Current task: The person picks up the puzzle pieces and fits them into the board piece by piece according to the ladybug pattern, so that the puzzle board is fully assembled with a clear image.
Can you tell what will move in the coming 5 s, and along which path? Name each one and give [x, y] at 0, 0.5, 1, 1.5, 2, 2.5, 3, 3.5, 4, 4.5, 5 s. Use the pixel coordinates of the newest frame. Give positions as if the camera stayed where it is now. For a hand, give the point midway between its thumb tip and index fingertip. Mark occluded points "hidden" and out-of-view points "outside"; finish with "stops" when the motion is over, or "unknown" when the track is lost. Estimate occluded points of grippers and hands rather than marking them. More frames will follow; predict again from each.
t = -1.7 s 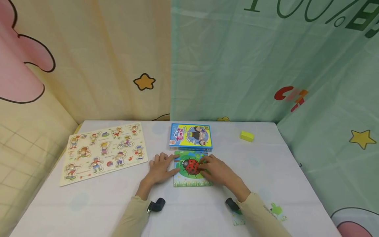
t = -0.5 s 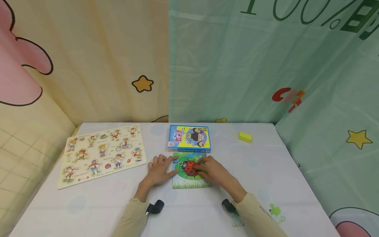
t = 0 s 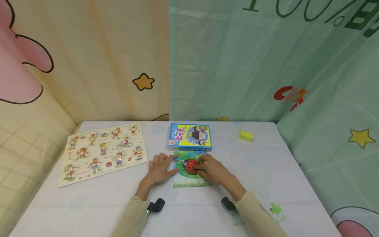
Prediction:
right hand: [194, 171] [194, 171] [197, 171] [196, 170] [196, 169] [196, 168] [197, 172] [198, 170] [199, 170] [205, 167] [226, 208]

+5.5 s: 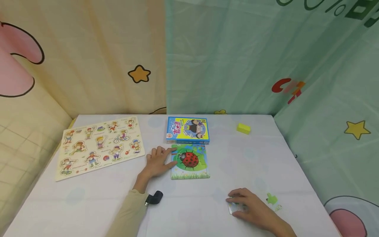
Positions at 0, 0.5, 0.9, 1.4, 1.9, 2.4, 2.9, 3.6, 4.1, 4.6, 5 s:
leaf and grass corner jigsaw piece: [235, 207] [208, 188] [186, 175] [177, 171] stops
grass edge jigsaw piece with dark tabs: hidden hidden [251, 206] [251, 206] [251, 206] [251, 206] [251, 205] [250, 204] [236, 191] [201, 170] [189, 171]
right hand: [228, 209] [203, 192] [181, 178] [175, 172] [175, 172] [185, 176] [226, 197] [245, 208] [231, 194] [196, 175] [183, 176]

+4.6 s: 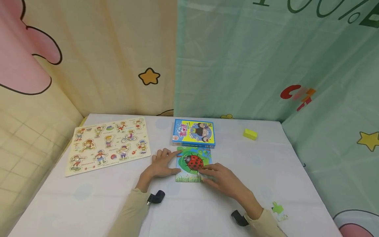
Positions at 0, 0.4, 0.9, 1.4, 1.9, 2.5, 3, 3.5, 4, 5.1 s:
grass edge jigsaw piece with dark tabs: [205, 174] [193, 174] stops
light green corner jigsaw piece: [279, 211] [279, 211] [279, 211] [279, 211] [279, 211] [279, 211] [279, 211] [277, 207] [257, 191] [208, 173]
right hand: [201, 178] [187, 179] [187, 178] [188, 179] [197, 176] [254, 199] [275, 210] [273, 210] [253, 194] [202, 176]

